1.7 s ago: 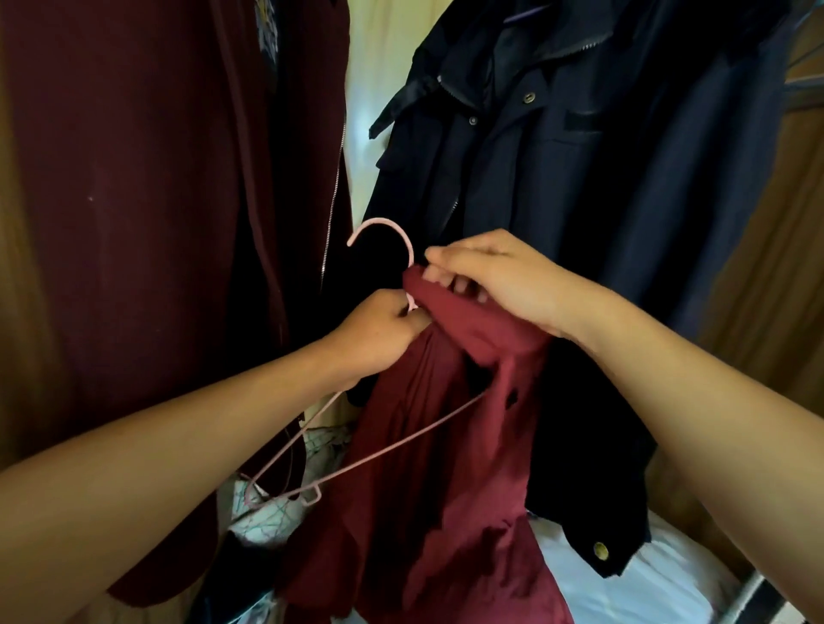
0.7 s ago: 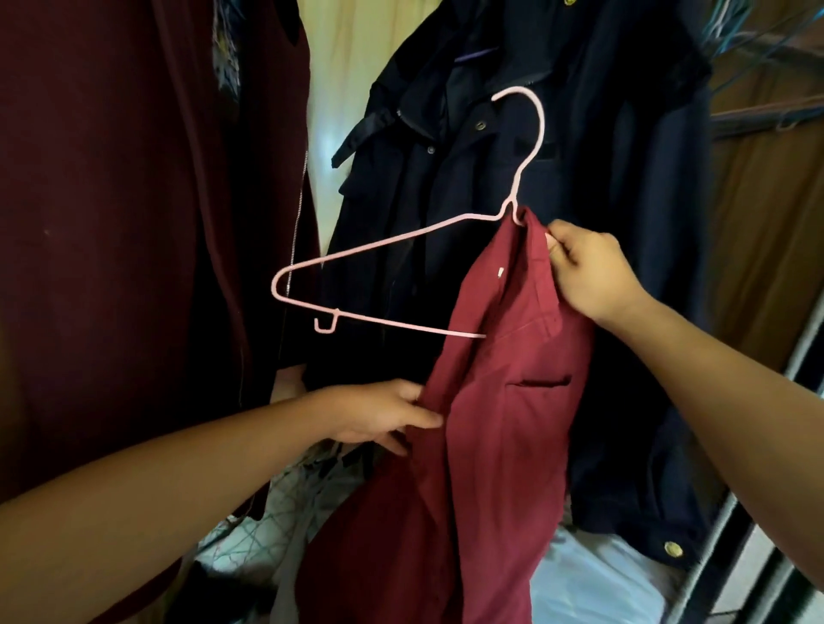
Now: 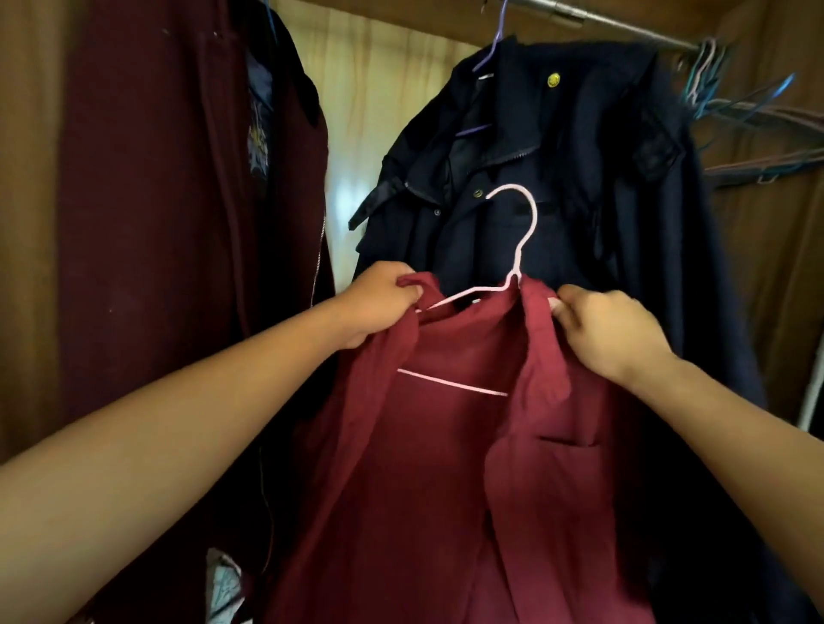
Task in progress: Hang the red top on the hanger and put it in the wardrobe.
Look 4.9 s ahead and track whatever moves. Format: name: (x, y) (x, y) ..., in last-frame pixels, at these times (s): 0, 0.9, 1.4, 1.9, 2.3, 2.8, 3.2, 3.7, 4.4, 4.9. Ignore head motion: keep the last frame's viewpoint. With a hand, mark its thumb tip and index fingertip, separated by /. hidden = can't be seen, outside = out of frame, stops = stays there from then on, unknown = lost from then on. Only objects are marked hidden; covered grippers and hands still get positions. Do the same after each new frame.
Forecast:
red button-up shirt: (470, 470) (452, 339) (474, 269) (450, 234) (449, 229) (457, 229) (456, 224) (463, 206) (447, 226) (437, 298)
pink wire hanger: (514, 279) (446, 160) (461, 64) (439, 39) (427, 53) (435, 66) (427, 52) (440, 15) (425, 38) (425, 38)
left hand: (417, 290)/(422, 296) (391, 192)/(393, 190) (389, 147)/(381, 140) (479, 119)/(461, 111) (449, 149)/(440, 143) (410, 96)/(388, 128) (393, 95)/(394, 97) (424, 105)/(410, 62) (372, 154)/(384, 149) (377, 252)/(378, 248)
right hand: (545, 301)/(565, 313) (560, 199)/(569, 215) (554, 106)/(540, 92) (503, 78)/(510, 77) (488, 81)/(487, 88) (473, 79)/(476, 77) (491, 68)/(484, 63) (492, 11)/(492, 8) (464, 69)/(465, 46) (419, 244)/(431, 227)

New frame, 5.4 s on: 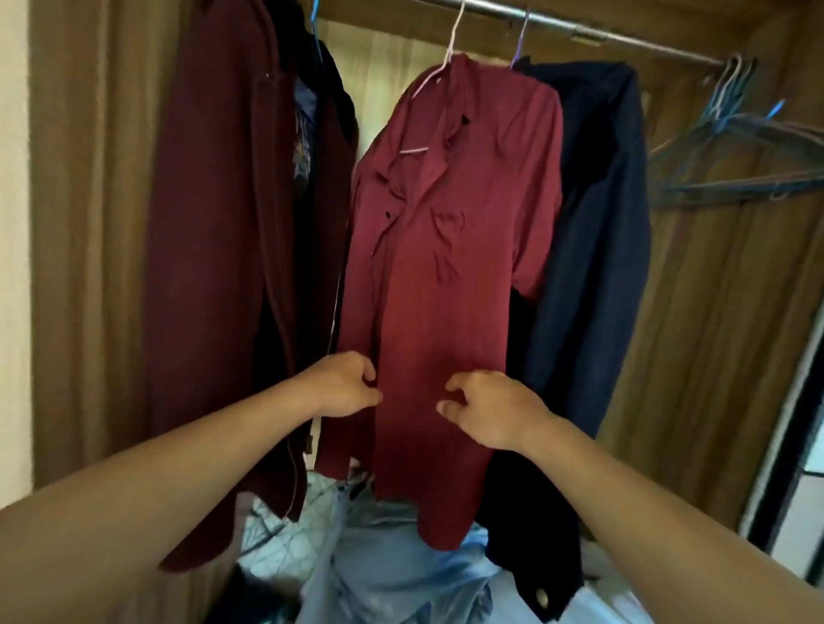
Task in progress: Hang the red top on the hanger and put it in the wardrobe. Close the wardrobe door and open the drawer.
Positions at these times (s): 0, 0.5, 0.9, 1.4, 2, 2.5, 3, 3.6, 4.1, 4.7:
striped sliding wardrobe door without latch: hidden outside outside outside (737, 591) (635, 566) (488, 553) (392, 551) (391, 535) (366, 550)
left hand: (384, 395)/(375, 375) (577, 595)/(553, 565) (780, 585)/(719, 510) (781, 521)/(724, 454) (573, 500)/(550, 450) (342, 471)/(329, 425) (263, 442)/(209, 347) (220, 469)/(129, 356) (220, 463)/(167, 354) (202, 497)/(235, 377)
right hand: (437, 402)/(445, 385) (656, 618)/(649, 599) outside outside (770, 597)/(772, 523) (532, 497)/(568, 371) (399, 482)/(427, 356) (369, 476)/(398, 349) (360, 471)/(391, 348) (347, 468)/(379, 345)

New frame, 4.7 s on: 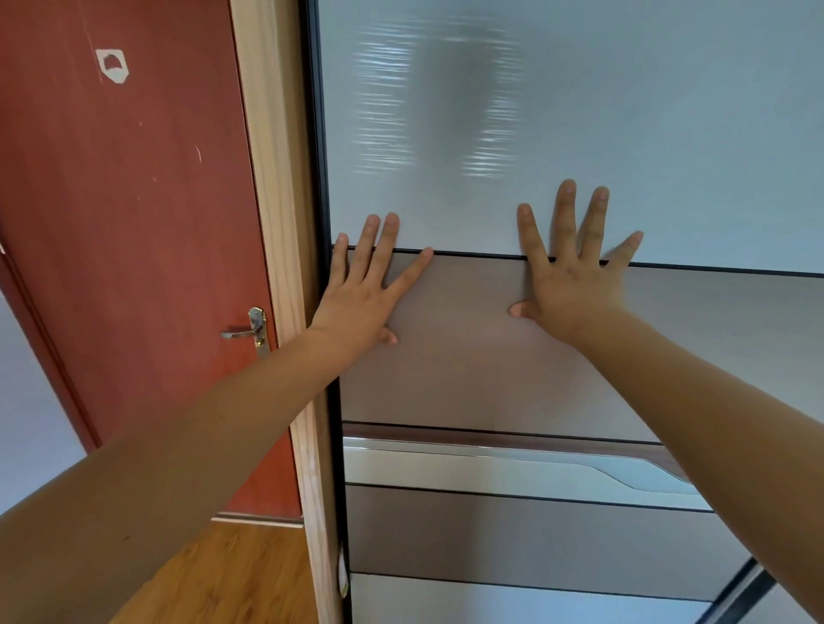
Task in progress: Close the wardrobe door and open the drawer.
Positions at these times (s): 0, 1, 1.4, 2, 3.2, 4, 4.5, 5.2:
striped sliding wardrobe door without latch: (579, 335) (541, 304) (541, 304) (541, 304) hidden hidden hidden hidden
left hand: (395, 339)/(418, 243) (506, 522)/(495, 482) outside/(717, 570) outside outside outside outside outside
right hand: (505, 311)/(537, 204) (647, 574)/(657, 550) outside outside outside outside outside outside

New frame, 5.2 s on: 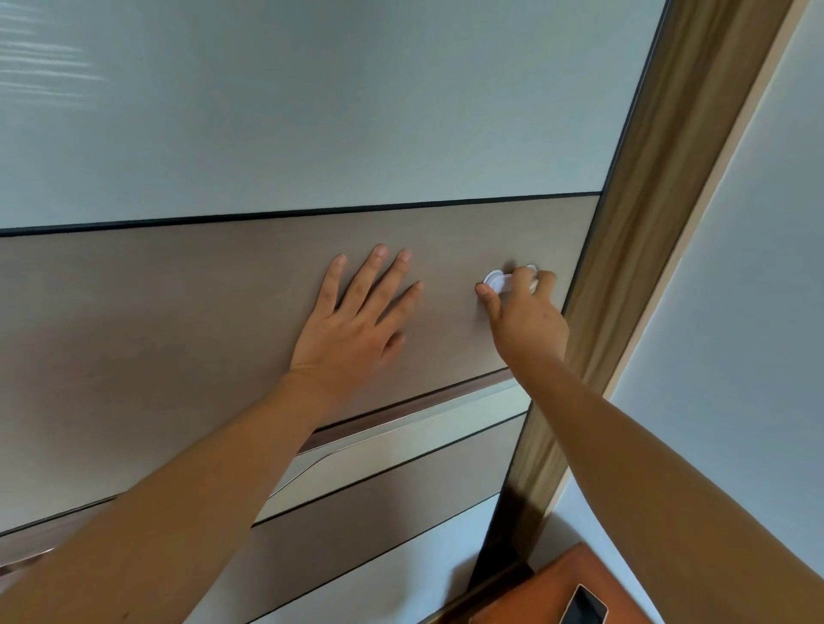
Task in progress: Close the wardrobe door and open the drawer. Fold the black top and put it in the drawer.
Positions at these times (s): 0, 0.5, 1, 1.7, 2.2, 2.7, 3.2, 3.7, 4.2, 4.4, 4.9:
striped sliding wardrobe door with white latch: (270, 315) (65, 351) outside outside outside outside outside outside outside outside hidden
left hand: (401, 325)/(413, 274) (242, 361)/(238, 302) (68, 401)/(41, 332) outside outside outside outside outside unknown
right hand: (486, 285)/(518, 278) (408, 320)/(405, 301) (302, 335)/(283, 325) (131, 357)/(116, 359) (48, 373)/(31, 372) (12, 381)/outside (44, 428)/outside outside unknown

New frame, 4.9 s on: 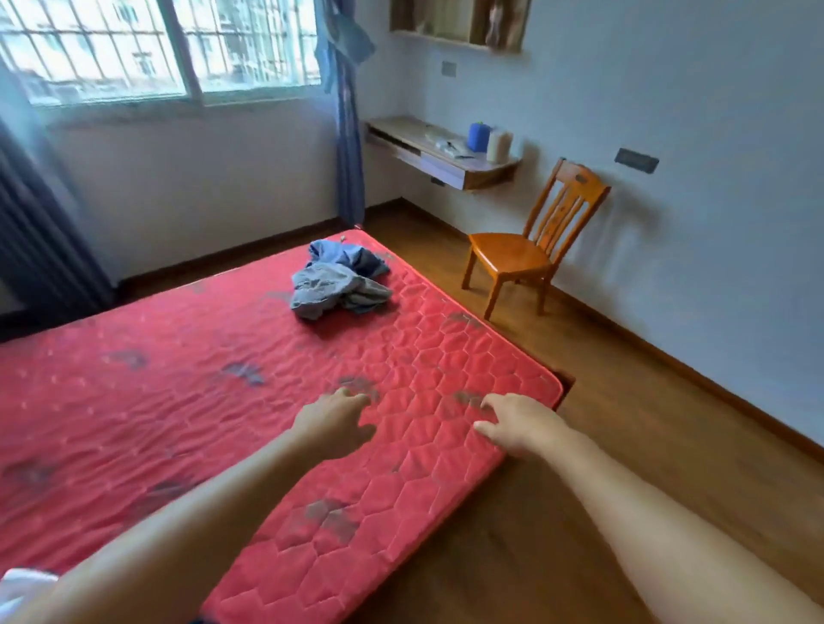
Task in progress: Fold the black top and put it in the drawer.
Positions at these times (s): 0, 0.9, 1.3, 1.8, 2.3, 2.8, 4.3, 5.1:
black long-sleeved top: hidden outside outside outside outside outside (186, 296) (190, 300)
left hand: (375, 431)/(368, 404) outside outside outside outside outside (7, 188)/outside outside
right hand: (471, 422)/(482, 405) (187, 527)/(182, 514) (112, 592)/(124, 575) (117, 611)/(131, 600) outside (83, 599)/(67, 601) (227, 163)/(238, 180) (252, 150)/(259, 163)

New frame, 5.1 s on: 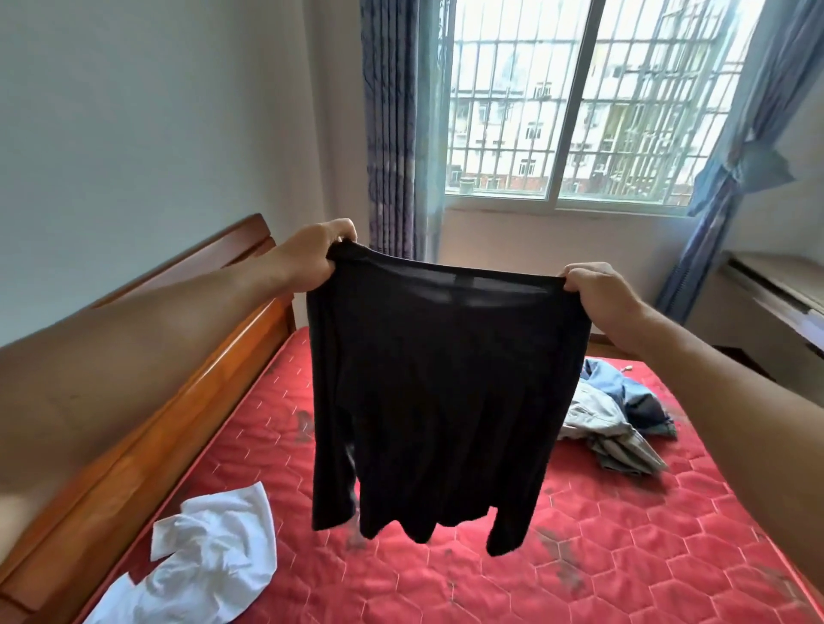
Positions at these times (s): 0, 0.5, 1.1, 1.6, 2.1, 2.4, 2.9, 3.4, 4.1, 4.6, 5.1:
black long-sleeved top: (438, 392) (446, 437) (464, 479) (488, 357) (488, 407) (476, 508) (457, 603) (460, 609) (460, 609) (445, 612) (478, 593)
left hand: (325, 260)/(352, 250) (320, 295)/(334, 301) (372, 340)/(376, 340) (397, 247)/(398, 253) (408, 373)/(412, 378) (397, 522)/(402, 520) outside outside (334, 604)/(326, 589) (338, 586)/(339, 587) (415, 563)/(413, 561)
right hand: (565, 290)/(566, 303) (570, 334)/(582, 357) (612, 398)/(603, 397) (626, 281)/(617, 278) (595, 403)/(593, 404) (575, 554)/(567, 547) outside outside (372, 538)/(370, 533) (361, 505)/(360, 506) (411, 466)/(404, 457)

